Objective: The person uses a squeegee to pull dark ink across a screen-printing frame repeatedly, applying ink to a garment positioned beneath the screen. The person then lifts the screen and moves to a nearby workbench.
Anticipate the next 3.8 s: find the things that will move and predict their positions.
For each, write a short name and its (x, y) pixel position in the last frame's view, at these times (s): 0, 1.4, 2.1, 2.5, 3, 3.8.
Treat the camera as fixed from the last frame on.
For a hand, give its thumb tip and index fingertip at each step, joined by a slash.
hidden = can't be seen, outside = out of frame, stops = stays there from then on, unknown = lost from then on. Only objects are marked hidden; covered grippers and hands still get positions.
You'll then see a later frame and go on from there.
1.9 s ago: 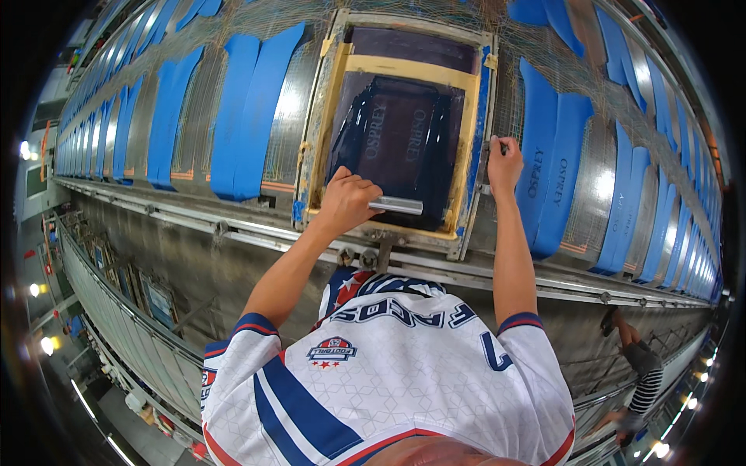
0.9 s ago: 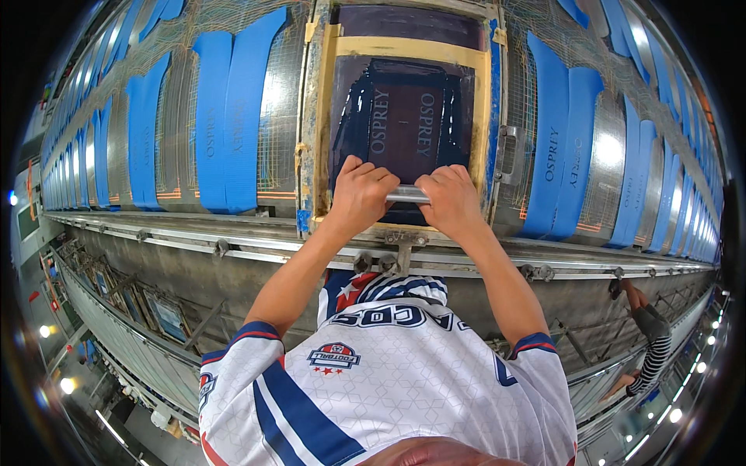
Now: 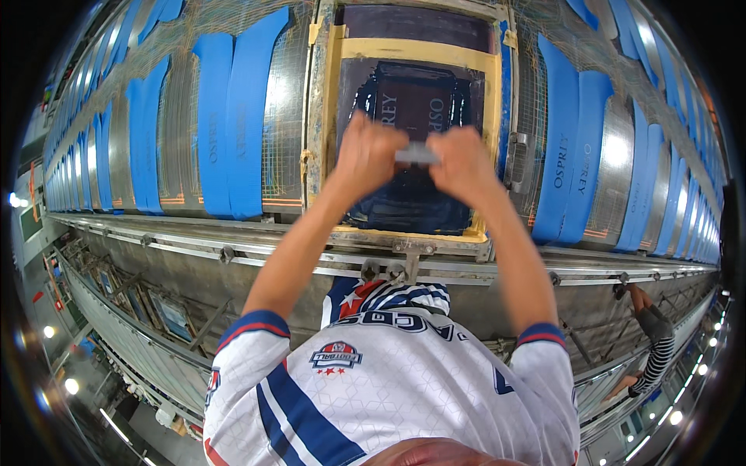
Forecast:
squeegee with silver handle: (414, 154) (408, 198) (331, 187) (239, 196) (243, 139) (247, 193)
screen-printing frame with yellow tape: (410, 121) (410, 121) (344, 108) (255, 122) (248, 121) (248, 121)
left hand: (403, 160)/(398, 150) (397, 200)/(398, 191) (320, 194)/(319, 182) (234, 201)/(227, 194) (236, 150)/(228, 139) (239, 194)/(234, 186)
right hand: (431, 162)/(435, 153) (436, 181)/(452, 156) (463, 94)/(470, 102) (341, 87)/(351, 97) (318, 91)/(333, 89) (260, 195)/(256, 185)

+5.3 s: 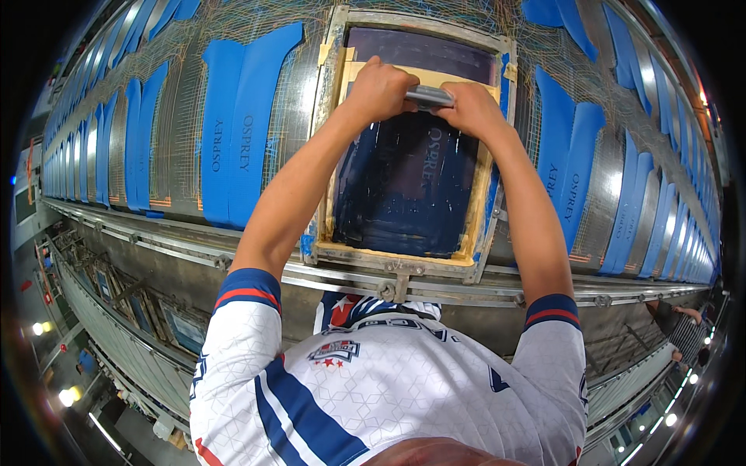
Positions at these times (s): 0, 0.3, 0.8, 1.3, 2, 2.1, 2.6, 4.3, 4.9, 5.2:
squeegee with silver handle: (424, 96) (423, 96) (404, 216) (401, 220) (258, 197) (273, 199) (425, 212) (411, 173) (405, 215) (393, 209)
screen-printing frame with yellow tape: (413, 142) (413, 142) (413, 142) (414, 143) (285, 122) (301, 122) (418, 130) (411, 157) (410, 143) (404, 130)
left hand: (411, 110)/(406, 97) (411, 109)/(409, 93) (393, 215)/(398, 200) (376, 224)/(385, 214) (261, 202)/(255, 193) (274, 203)/(267, 193) (409, 212)/(409, 204) (397, 176)/(395, 168) (384, 215)/(394, 206) (364, 211)/(368, 203)
right hand: (436, 114)/(442, 104) (434, 109)/(442, 101) (416, 225)/(424, 199) (522, 147)/(522, 156) (382, 114)/(391, 120) (400, 109)/(410, 114) (524, 144)/(524, 150) (431, 186)/(435, 176) (515, 148)/(518, 153) (511, 132)/(512, 139)

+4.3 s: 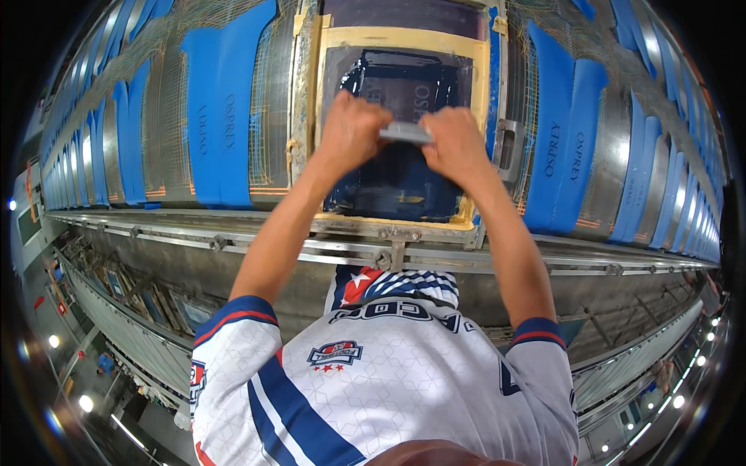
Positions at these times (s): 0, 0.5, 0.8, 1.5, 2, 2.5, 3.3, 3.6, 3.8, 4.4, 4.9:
squeegee with silver handle: (401, 132) (398, 176) (384, 169) (239, 194) (235, 77) (241, 115) (243, 59) (245, 107) (242, 173) (241, 61) (243, 157)
screen-printing frame with yellow tape: (400, 114) (402, 102) (394, 89) (262, 102) (250, 106) stops
left hand: (386, 135)/(384, 127) (376, 176)/(386, 166) (354, 174)/(357, 165) (235, 199)/(227, 191) (230, 92)/(222, 82) (233, 124)/(227, 117) (238, 72)/(232, 64) (237, 117)/(230, 111) (232, 176)/(228, 170) (235, 74)/(231, 65) (235, 154)/(230, 151)
right hand: (424, 143)/(427, 133) (513, 103)/(518, 109) (508, 86)/(509, 94) (340, 76)/(351, 81) (260, 66)/(279, 53) (258, 122)/(257, 111) (257, 67)/(262, 57) (258, 114)/(259, 106) (260, 178)/(251, 165) (256, 68)/(262, 57) (262, 156)/(257, 144)

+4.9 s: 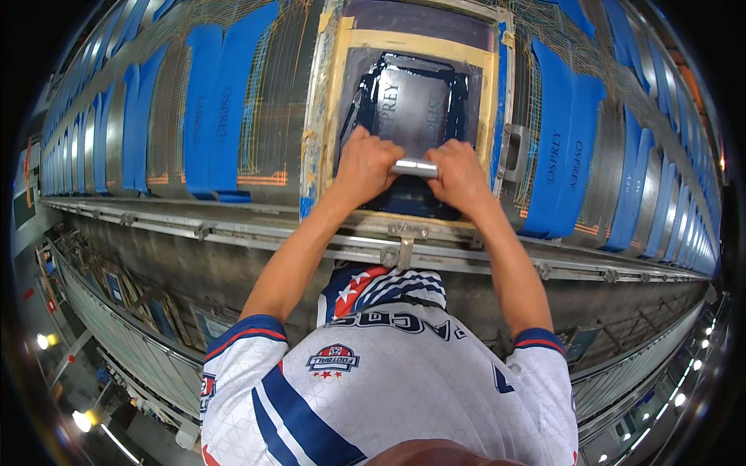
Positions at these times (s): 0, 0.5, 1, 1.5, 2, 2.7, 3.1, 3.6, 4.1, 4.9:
squeegee with silver handle: (410, 168) (431, 150) (339, 122) (262, 163) (252, 197) (257, 85) (268, 60) (259, 166) (272, 49) (251, 158)
screen-printing frame with yellow tape: (410, 114) (424, 80) (349, 73) (291, 92) (279, 106) (271, 104) stops
left hand: (399, 163)/(398, 158) (423, 166)/(418, 152) (338, 144)/(330, 131) (261, 171)/(253, 165) (243, 200)/(242, 192) (252, 98)/(247, 89) (263, 73)/(257, 64) (250, 168)/(246, 159) (265, 60)/(260, 50) (242, 166)/(237, 154)
right hand: (432, 172)/(432, 158) (517, 90)/(527, 90) (450, 72)/(458, 74) (390, 81)/(400, 84) (376, 92)/(380, 102) (348, 77)/(367, 72) (279, 71)/(290, 61) (275, 171)/(279, 162) (278, 60)/(291, 51) (262, 166)/(262, 156)

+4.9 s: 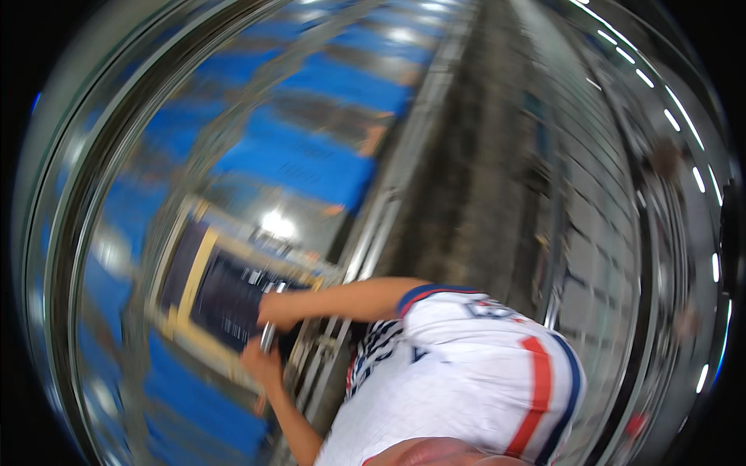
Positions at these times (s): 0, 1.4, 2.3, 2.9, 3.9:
squeegee with silver handle: (269, 333) (275, 320) (238, 420) stops
screen-printing frame with yellow tape: (239, 298) (239, 298) (201, 393) (211, 394) (202, 403)
left hand: (272, 342)/(262, 342) (276, 333)/(269, 329) (244, 422)/(238, 425) (241, 428)/(232, 429) (240, 427)/(233, 429)
right hand: (279, 328)/(272, 325) (261, 295)/(252, 279) (205, 332)/(211, 328) (214, 336)/(220, 331) (243, 416)/(237, 411)

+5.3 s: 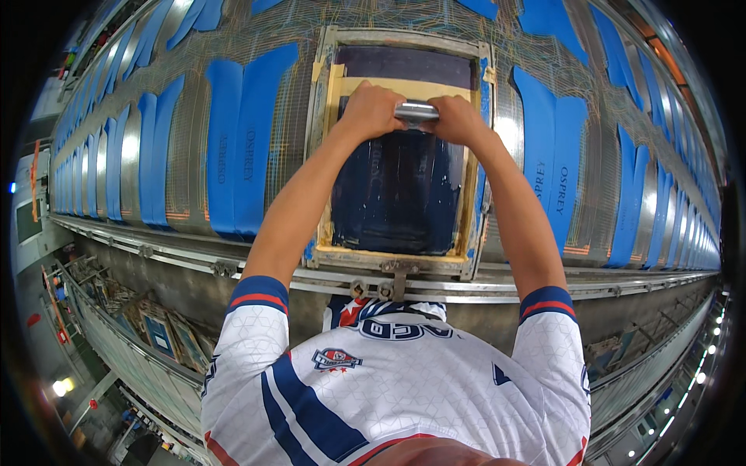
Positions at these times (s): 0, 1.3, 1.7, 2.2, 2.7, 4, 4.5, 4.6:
squeegee with silver handle: (413, 112) (398, 225) (260, 203) (245, 218) (248, 107) (256, 134) (253, 154) (255, 112)
screen-printing frame with yellow tape: (400, 151) (403, 150) (274, 145) (268, 146) (250, 149) stops
left hand: (403, 128)/(395, 116) (377, 229)/(384, 220) (260, 209)/(255, 202) (245, 225)/(236, 216) (246, 121)/(240, 113) (251, 149)/(243, 142) (247, 167)/(240, 158) (247, 128)/(242, 120)
right hand: (423, 129)/(431, 118) (508, 142)/(510, 149) (367, 120)/(375, 128) (347, 127)/(354, 133) (252, 111)/(267, 98) (264, 148)/(270, 139) (262, 165)/(269, 155) (263, 126)/(271, 114)

